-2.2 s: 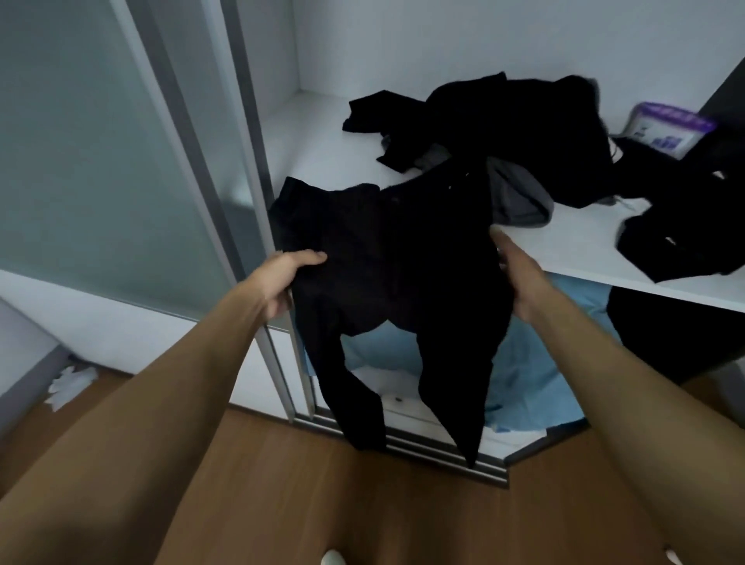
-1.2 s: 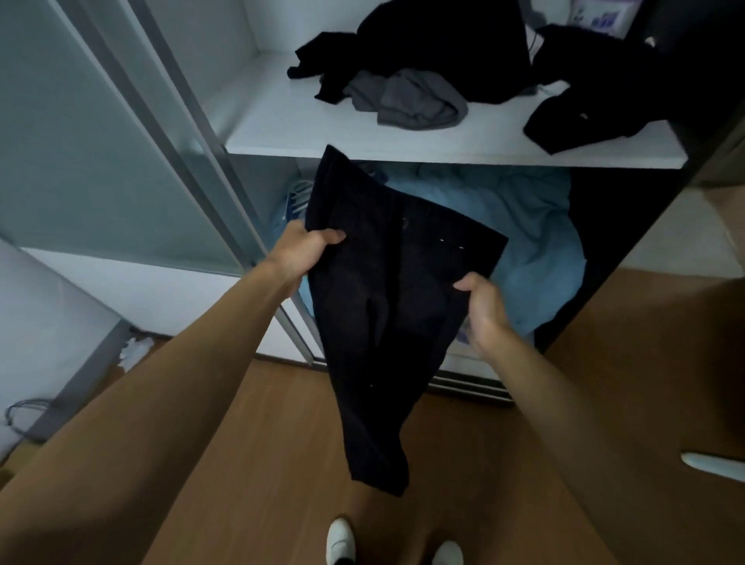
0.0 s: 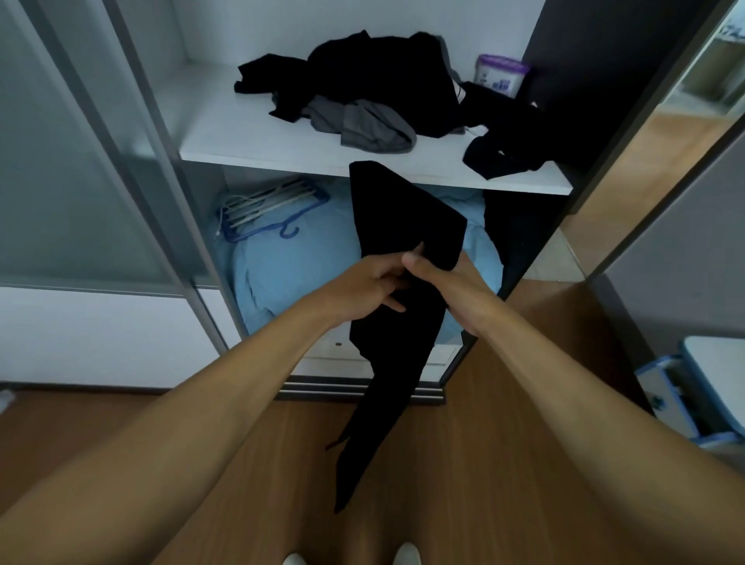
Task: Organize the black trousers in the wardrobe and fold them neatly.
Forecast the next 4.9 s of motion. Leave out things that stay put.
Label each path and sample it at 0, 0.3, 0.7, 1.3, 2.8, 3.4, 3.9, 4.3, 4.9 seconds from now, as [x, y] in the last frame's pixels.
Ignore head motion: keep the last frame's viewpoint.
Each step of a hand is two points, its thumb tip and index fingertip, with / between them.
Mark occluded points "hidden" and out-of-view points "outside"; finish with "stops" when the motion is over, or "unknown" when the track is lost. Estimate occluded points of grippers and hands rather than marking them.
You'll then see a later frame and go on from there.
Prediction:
plain black trousers: [405, 320] [402, 305] [408, 319] [404, 286] [387, 347] [401, 350] [385, 358] [385, 361] [401, 358]
left hand: [402, 276]/[426, 247] [353, 226]/[349, 240] [396, 217]/[384, 222] [394, 200]/[381, 194] [275, 263]/[290, 260] [321, 266]/[354, 275] [364, 271]/[368, 282] [355, 280]/[358, 290] [348, 285]/[365, 298]
right hand: [408, 251]/[406, 251] [447, 243]/[432, 235] [471, 229]/[455, 229] [467, 253]/[453, 266] [460, 276]/[432, 282] [458, 268]/[428, 277] [445, 298]/[426, 297] [432, 292]/[425, 296] [447, 293]/[433, 294]

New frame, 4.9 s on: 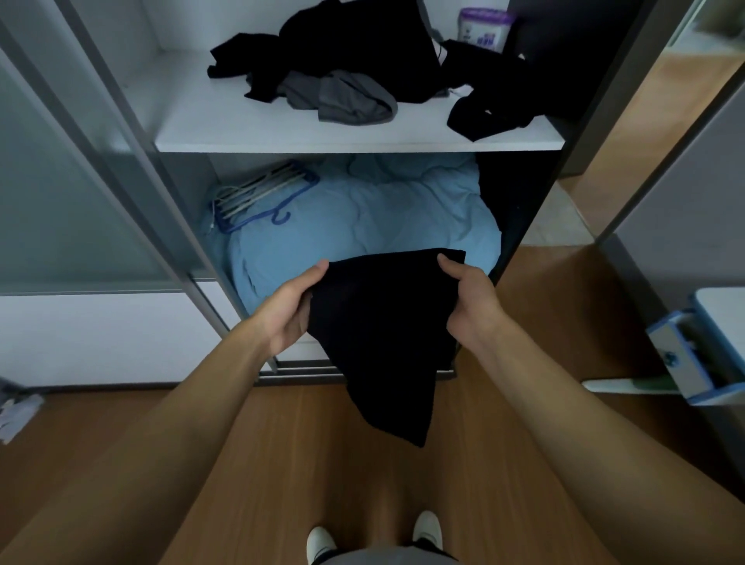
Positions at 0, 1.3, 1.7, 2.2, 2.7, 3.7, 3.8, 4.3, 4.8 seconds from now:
plain black trousers: [388, 330] [391, 326] [359, 323] [390, 327] [393, 308] [415, 326] [413, 328] [379, 324] [384, 309]
left hand: [327, 260]/[347, 273] [338, 260]/[337, 259] [321, 250]/[328, 262] [330, 286]/[339, 284] [348, 231]/[353, 249] [373, 282]/[375, 269] [371, 273]/[379, 265] [342, 248]/[352, 254] [331, 231]/[354, 247]
right hand: [429, 260]/[416, 262] [426, 257]/[415, 264] [413, 264]/[406, 270] [422, 238]/[411, 248] [444, 266]/[450, 252] [448, 262]/[437, 259] [460, 266]/[450, 259] [449, 265]/[435, 265] [425, 251]/[423, 252]

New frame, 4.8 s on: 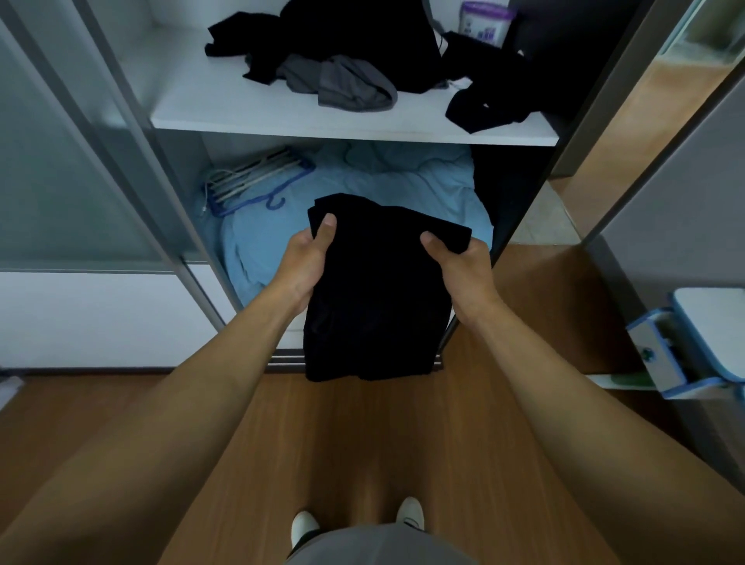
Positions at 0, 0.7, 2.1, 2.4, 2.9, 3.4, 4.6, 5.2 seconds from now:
plain black trousers: [380, 291] [381, 278] [373, 273] [381, 295] [370, 316] [364, 307] [341, 344] [319, 328]
left hand: [330, 213]/[352, 230] [336, 187]/[352, 195] [330, 205]/[337, 209] [314, 264]/[325, 265] [349, 225]/[355, 238] [300, 226]/[321, 241] [302, 328]/[300, 312] [283, 331]/[282, 286]
right hand: [422, 235]/[420, 237] [434, 230]/[428, 227] [415, 255]/[407, 251] [419, 247]/[409, 238] [438, 241]/[412, 252] [405, 279]/[399, 266] [376, 299]/[377, 282] [330, 302]/[347, 288]

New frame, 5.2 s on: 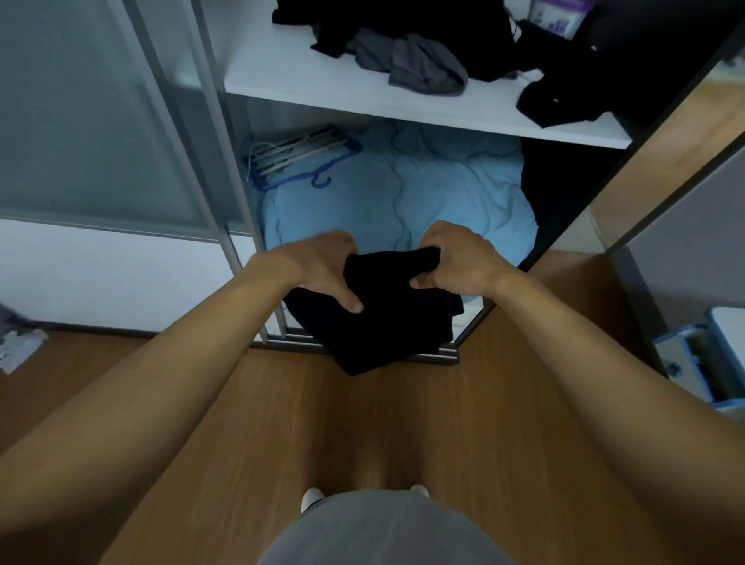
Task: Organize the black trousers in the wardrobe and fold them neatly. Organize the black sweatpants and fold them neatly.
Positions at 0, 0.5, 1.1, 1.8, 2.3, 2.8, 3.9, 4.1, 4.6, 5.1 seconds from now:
plain black trousers: [384, 310] [385, 230] outside outside [242, 30] [227, 32] stops
black sweatpants with white inner waistband: [433, 23] [433, 23] [433, 23] [433, 23] [433, 23] [433, 23] outside outside outside [329, 72]
left hand: [358, 308]/[353, 265] [364, 221]/[359, 222] [389, 105]/[407, 57] [260, 3]/outside [249, 52]/[245, 37] [326, 39]/[324, 11] outside/[403, 4] outside/[443, 1] [391, 26]/[389, 23] [334, 149]/[338, 152]
right hand: [408, 285]/[425, 272] [425, 228]/[397, 279] [454, 49]/[432, 45] outside [275, 37]/[287, 57] [384, 21]/[376, 24] outside [448, 34]/[424, 16] [478, 65]/[490, 44] [397, 121]/[385, 102]

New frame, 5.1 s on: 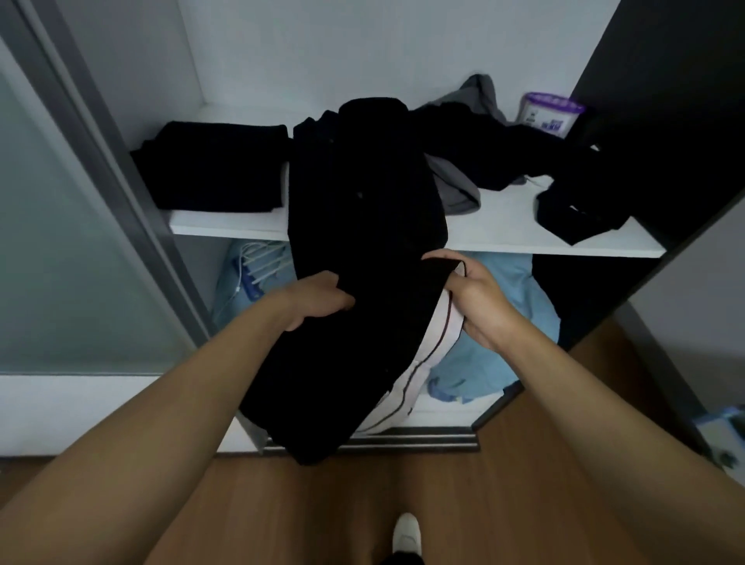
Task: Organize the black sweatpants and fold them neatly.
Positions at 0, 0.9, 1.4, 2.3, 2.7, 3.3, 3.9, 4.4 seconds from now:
black sweatpants with white inner waistband: [363, 280] outside outside outside outside outside outside outside
left hand: [352, 304]/[356, 305] [431, 564]/[437, 554] outside [459, 555]/[448, 524] [426, 506]/[408, 535] outside/[477, 463] [419, 504]/[407, 482] [441, 563]/outside
right hand: [428, 277]/[416, 265] [556, 515]/[553, 511] [596, 528]/[592, 525] [518, 442]/[551, 451] [523, 425]/[545, 441] [586, 430]/[597, 443] [601, 553]/[601, 539] [476, 556]/[452, 520]

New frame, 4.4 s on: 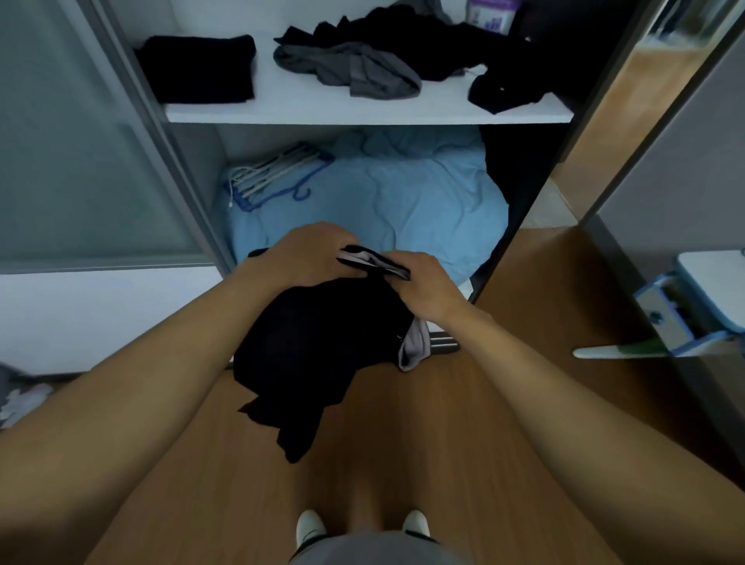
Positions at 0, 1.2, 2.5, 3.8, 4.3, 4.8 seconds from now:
black sweatpants with white inner waistband: [317, 344] [406, 403] [385, 346] [379, 305] [380, 333] [368, 341]
left hand: [366, 270]/[343, 272] [377, 343]/[379, 358] [356, 259]/[360, 259] [346, 239]/[346, 244] [338, 247]/[357, 259] [341, 246]/[352, 263]
right hand: [392, 276]/[379, 264] [392, 338]/[382, 328] [419, 277]/[417, 266] [412, 233]/[413, 223] [423, 250]/[415, 255] [410, 307]/[405, 292]

